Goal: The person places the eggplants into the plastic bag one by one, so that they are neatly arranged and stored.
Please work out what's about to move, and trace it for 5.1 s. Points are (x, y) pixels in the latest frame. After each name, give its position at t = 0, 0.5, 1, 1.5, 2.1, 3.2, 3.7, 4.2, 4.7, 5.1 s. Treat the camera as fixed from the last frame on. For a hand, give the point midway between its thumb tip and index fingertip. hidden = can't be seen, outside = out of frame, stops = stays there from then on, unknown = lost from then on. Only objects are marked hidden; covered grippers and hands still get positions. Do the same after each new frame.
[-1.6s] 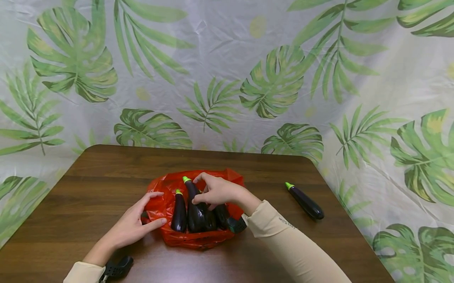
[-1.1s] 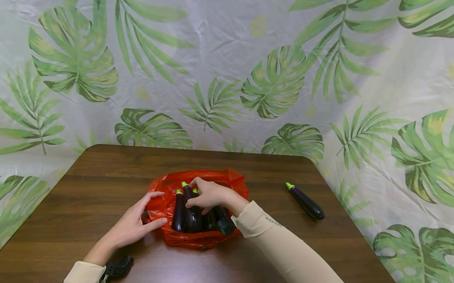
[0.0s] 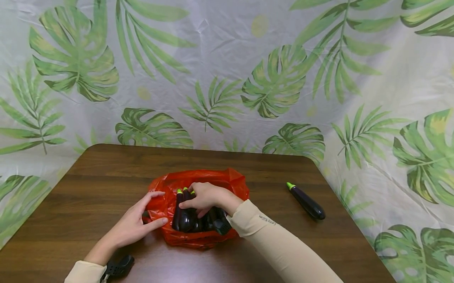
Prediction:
dark purple eggplant with green stem: (306, 201) (306, 201) (306, 201) (306, 201) (306, 201) (306, 201) (307, 200) (307, 201) (298, 194) (291, 186)
right hand: (188, 200) (190, 195) (200, 185) (225, 171) (260, 165) (302, 182) (307, 193) (304, 195) (297, 188) (291, 180)

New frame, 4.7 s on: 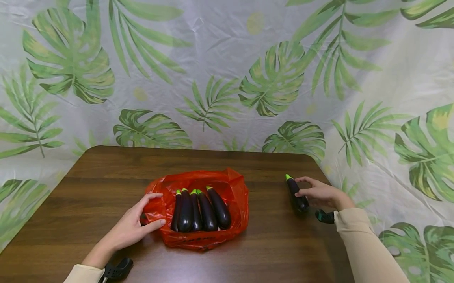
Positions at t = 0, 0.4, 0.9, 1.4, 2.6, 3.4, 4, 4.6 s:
dark purple eggplant with green stem: (297, 193) (290, 186) (280, 175) (275, 165) (224, 171) (210, 190) (214, 198) (215, 202)
right hand: (297, 187) (291, 179) (282, 167) (275, 157) (226, 162) (210, 183) (213, 190) (215, 196)

